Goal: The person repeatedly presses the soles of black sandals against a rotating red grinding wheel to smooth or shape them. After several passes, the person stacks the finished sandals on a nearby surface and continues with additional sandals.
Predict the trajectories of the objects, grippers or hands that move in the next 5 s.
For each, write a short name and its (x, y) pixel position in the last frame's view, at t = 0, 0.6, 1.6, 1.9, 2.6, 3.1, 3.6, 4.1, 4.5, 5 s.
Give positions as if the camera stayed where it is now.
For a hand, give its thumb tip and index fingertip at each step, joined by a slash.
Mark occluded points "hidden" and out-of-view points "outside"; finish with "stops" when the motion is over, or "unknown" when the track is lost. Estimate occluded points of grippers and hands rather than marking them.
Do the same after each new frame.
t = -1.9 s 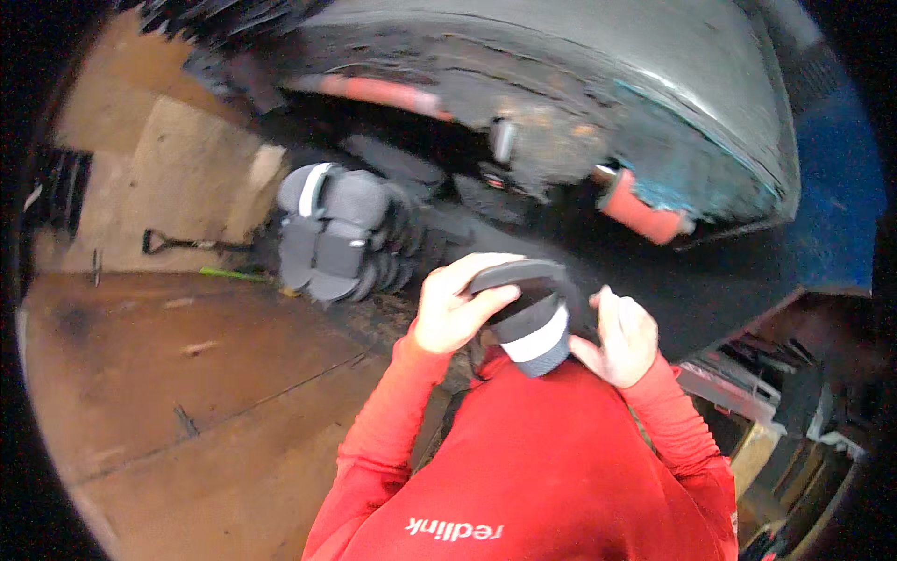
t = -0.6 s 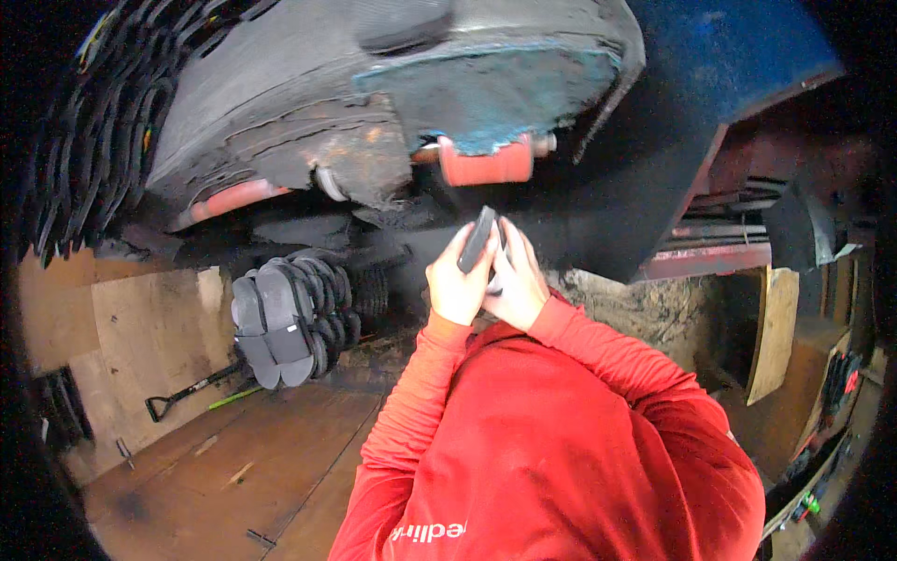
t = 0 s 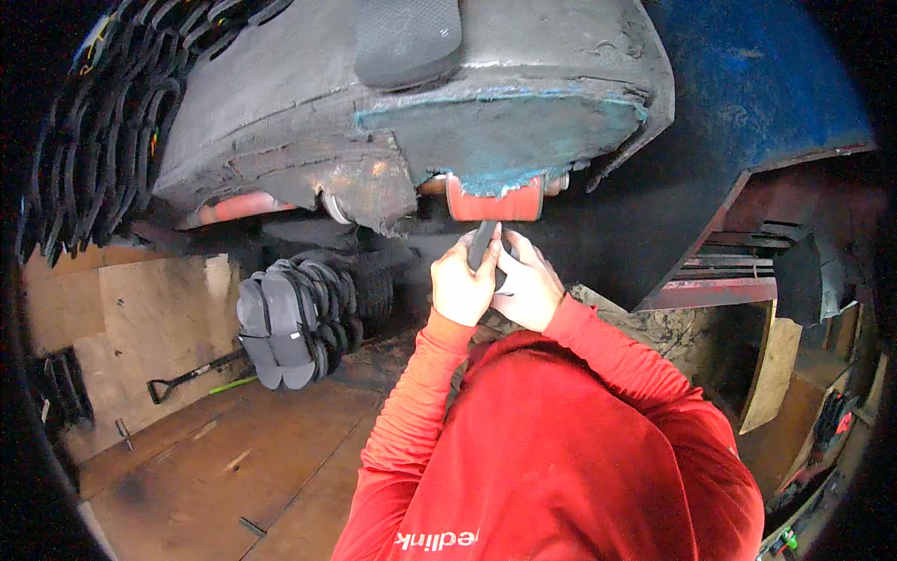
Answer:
black slide sandal with white-striped strap: (484, 250) (486, 247) (484, 281) (463, 270) (484, 274) (477, 279) (483, 278) (488, 272) (479, 312) (485, 315)
left hand: (497, 239)/(485, 226) (493, 241)/(479, 232) (460, 308)/(446, 277) (465, 286)/(441, 248) (479, 285)/(459, 256) (473, 311)/(447, 271) (480, 321)/(461, 257) (486, 328)/(472, 257) (469, 391)/(456, 314) (470, 402)/(454, 342)
right hand: (488, 294)/(486, 236) (493, 287)/(483, 246) (544, 241)/(502, 243) (473, 234)/(477, 212) (503, 240)/(481, 240) (491, 246)/(491, 228) (493, 241)/(496, 210) (498, 238)/(495, 214) (491, 279)/(512, 234) (497, 294)/(495, 234)

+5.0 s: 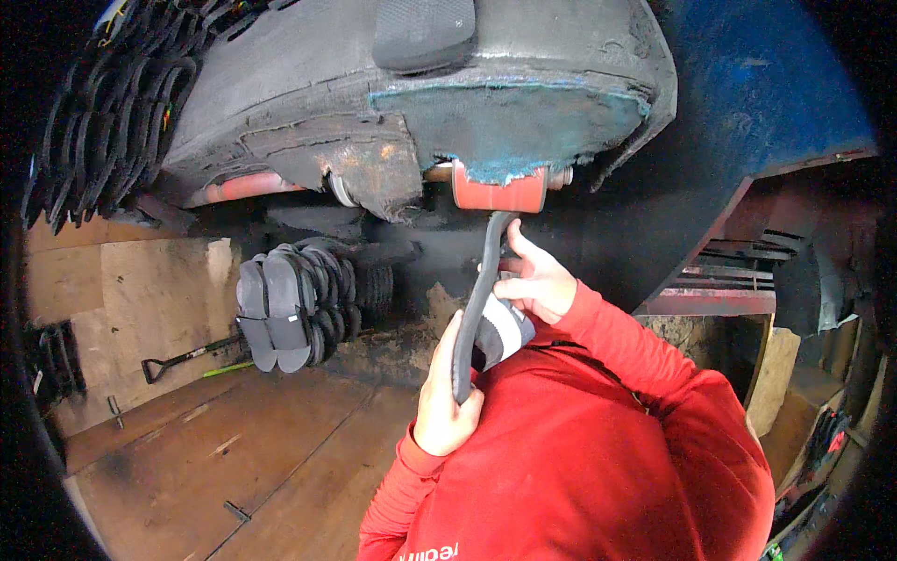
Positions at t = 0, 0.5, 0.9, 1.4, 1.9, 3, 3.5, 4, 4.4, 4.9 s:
black slide sandal with white-striped strap: (484, 306) (488, 308) (500, 292) (484, 277) (498, 252) (487, 258) (494, 247) (482, 250) (481, 273) (491, 274)
left hand: (463, 393)/(451, 331) (502, 267)/(481, 222) (509, 266)/(495, 216) (489, 248)/(463, 265) (508, 247)/(490, 227) (468, 286)/(457, 256) (491, 245)/(480, 230) (471, 247)/(462, 227) (463, 312)/(449, 266) (481, 313)/(470, 268)
right hand: (497, 286)/(498, 228) (488, 305)/(489, 228) (500, 304)/(493, 225) (476, 321)/(471, 256) (512, 291)/(511, 249) (539, 255)/(521, 235) (519, 223)/(502, 223) (509, 225)/(495, 229) (499, 244)/(486, 236) (511, 235)/(494, 230)

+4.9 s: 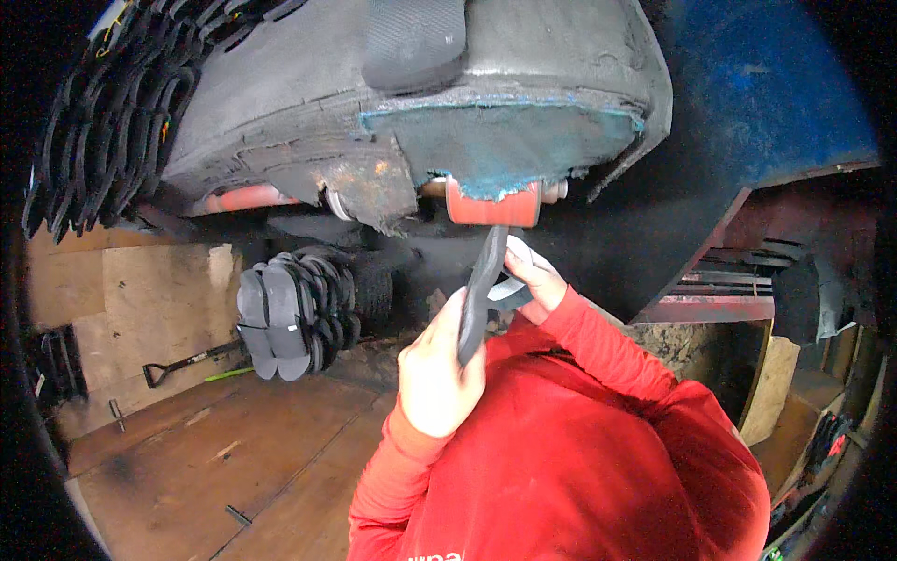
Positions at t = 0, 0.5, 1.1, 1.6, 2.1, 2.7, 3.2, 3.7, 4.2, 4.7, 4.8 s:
black slide sandal with white-striped strap: (486, 288) (481, 283) (497, 252) (486, 257) (456, 306) (575, 44) outside outside outside (548, 34) (548, 34)
all-black slide sandal: (285, 321) (285, 321) (285, 321) (285, 321) (285, 321) (285, 321) (285, 321) (285, 321) (273, 318) (412, 324) (450, 304)
left hand: (475, 327)/(464, 284) (474, 323)/(440, 280) (507, 238)/(486, 244) (496, 246)/(474, 232) (449, 320)/(433, 277) (244, 343)/(241, 296) (222, 370)/(230, 356) (238, 339)/(235, 353) (301, 346)/(311, 345) (430, 302)/(419, 293) (467, 282)/(453, 270)
right hand: (507, 247)/(490, 242) (483, 310)/(500, 238) (482, 293)/(483, 248) (478, 307)/(482, 257) (496, 344)/(495, 300) outside outside outside outside (454, 348)/(440, 278) (465, 339)/(463, 272)

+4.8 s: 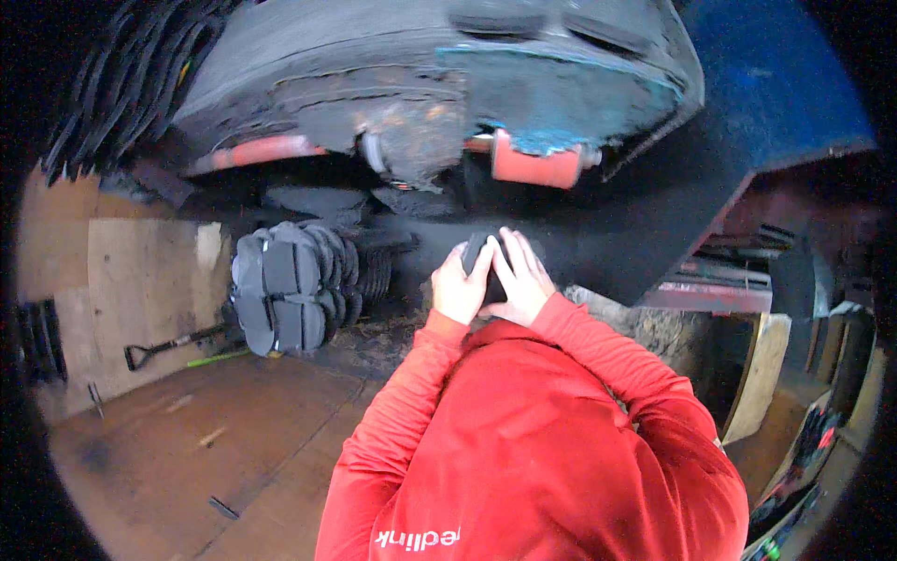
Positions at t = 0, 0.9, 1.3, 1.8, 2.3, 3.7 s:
all-black slide sandal: (481, 264) (540, 207) (509, 222) (533, 222) (542, 209) (528, 238)
left hand: (489, 249)/(472, 239) (517, 209)/(502, 201) (481, 264)/(466, 228) (514, 223)/(501, 198) (507, 233)/(493, 196) (510, 276)/(492, 227)
right hand: (482, 310)/(484, 240) (507, 266)/(504, 218) (506, 267)/(527, 211) (518, 214)/(523, 208) (511, 212)/(517, 189) (508, 217)/(496, 196)

